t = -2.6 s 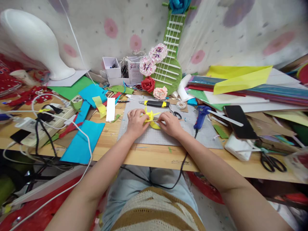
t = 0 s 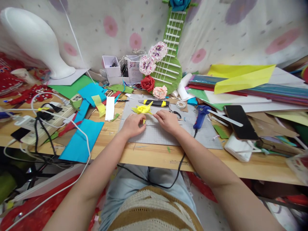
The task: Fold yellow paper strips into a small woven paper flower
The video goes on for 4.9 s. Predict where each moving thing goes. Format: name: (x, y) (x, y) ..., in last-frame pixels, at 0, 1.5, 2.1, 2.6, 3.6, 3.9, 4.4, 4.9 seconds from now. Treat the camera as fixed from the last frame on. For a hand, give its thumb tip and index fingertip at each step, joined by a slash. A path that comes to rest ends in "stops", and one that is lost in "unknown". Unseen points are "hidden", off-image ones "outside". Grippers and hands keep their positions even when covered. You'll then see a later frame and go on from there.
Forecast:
left hand: (145, 125)/(145, 122) (139, 121)/(144, 120) (143, 123)/(143, 122) (142, 122)/(145, 121) (142, 122)/(144, 121) (143, 122)/(145, 120) (145, 120)/(147, 117) (146, 122)/(148, 117)
right hand: (154, 115)/(156, 118) (154, 118)/(149, 118) (146, 123)/(149, 122) (146, 123)/(148, 121) (147, 122)/(148, 121) (147, 121)/(148, 121) (149, 118)/(150, 120) (150, 118)/(151, 120)

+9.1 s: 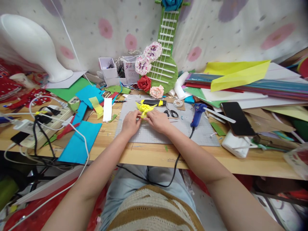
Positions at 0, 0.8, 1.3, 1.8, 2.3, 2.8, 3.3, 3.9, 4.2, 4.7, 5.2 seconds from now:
yellow paper flower: (145, 110) (145, 110) (144, 110) (144, 110) (144, 111) (145, 112) (145, 114) (145, 111) (145, 114) (146, 115) (146, 116)
left hand: (140, 119)/(141, 116) (143, 118)/(142, 118) (144, 118)/(142, 118) (144, 118)/(142, 118) (145, 119)/(142, 118) (146, 120)/(143, 119) (145, 118)/(143, 121) (148, 120)/(145, 122) (150, 121)/(146, 122) (147, 120)/(143, 120) (147, 121)/(143, 120)
right hand: (144, 118)/(147, 118) (143, 118)/(149, 120) (144, 118)/(148, 118) (145, 120)/(144, 117) (146, 119)/(145, 118) (147, 119)/(147, 120) (149, 120)/(148, 121) (150, 116)/(149, 116) stops

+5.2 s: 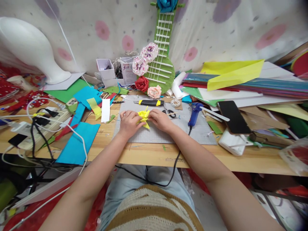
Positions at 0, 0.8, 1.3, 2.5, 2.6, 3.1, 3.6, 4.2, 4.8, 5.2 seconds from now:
thin wooden stick: (162, 119) (161, 120) (161, 121) hidden hidden hidden (160, 122) (159, 123) stops
left hand: (145, 121)/(141, 120) (146, 121)/(140, 117) (142, 118)/(141, 119) (141, 118)/(140, 119) (141, 118)/(140, 119) (141, 119)/(138, 119) (138, 117)/(137, 116) (142, 119)/(140, 121) stops

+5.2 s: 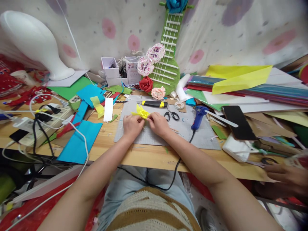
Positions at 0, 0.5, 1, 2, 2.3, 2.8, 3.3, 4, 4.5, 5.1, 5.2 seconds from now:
yellow paper flower: (142, 114) (142, 114) (143, 117) (143, 118) (144, 118) (144, 118) (144, 119) (146, 119) (139, 116) (142, 113) (140, 112)
thin wooden stick: (160, 125) (161, 126) (162, 124) (162, 125) (163, 126) (164, 125) (163, 124) (162, 121) (162, 118) stops
left hand: (143, 119)/(142, 122) (142, 119)/(142, 121) (142, 120)/(139, 118) (145, 120)/(141, 115) (145, 119)/(142, 116) (145, 119)/(142, 114) (144, 122)/(145, 113) (148, 126)/(147, 110) (142, 120)/(140, 107) (133, 118)/(140, 101) (129, 115)/(129, 97)
right hand: (147, 119)/(148, 120) (149, 119)/(148, 120) (149, 120)/(149, 120) (149, 122)/(149, 122) (147, 122)/(149, 122) (148, 120)/(150, 121) (147, 123)/(149, 121) (153, 120)/(154, 121) (158, 117)/(159, 118) (153, 115)/(152, 112) (150, 117)/(150, 114)

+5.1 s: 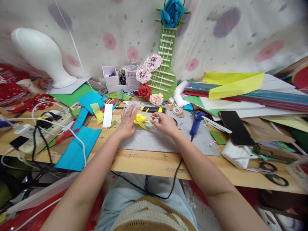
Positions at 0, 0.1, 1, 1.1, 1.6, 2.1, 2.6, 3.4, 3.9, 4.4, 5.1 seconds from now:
yellow paper flower: (140, 119) (139, 118) (141, 120) (141, 119) (143, 124) (144, 126) (145, 124) (142, 127) stops
thin wooden stick: (160, 124) (160, 124) (159, 125) (159, 125) (161, 124) (171, 124) (166, 125) (165, 123) (159, 127) (165, 126) (159, 128)
left hand: (131, 124)/(139, 107) (127, 121)/(128, 104) (137, 122)/(138, 115) (139, 121)/(137, 116) (138, 122)/(137, 121) (139, 126)/(138, 123) (143, 130)/(142, 128) (141, 123)/(143, 123) (139, 118)/(140, 118) (144, 127)/(142, 125) (141, 122)/(141, 121)
right hand: (152, 121)/(151, 118) (149, 123)/(148, 120) (149, 123)/(146, 122) (149, 123)/(146, 122) (148, 123)/(149, 117) (158, 125)/(156, 127) (153, 122)/(155, 126) (156, 117)/(154, 117) (147, 122)/(147, 124) (154, 121)/(153, 122) (145, 122)/(148, 126)

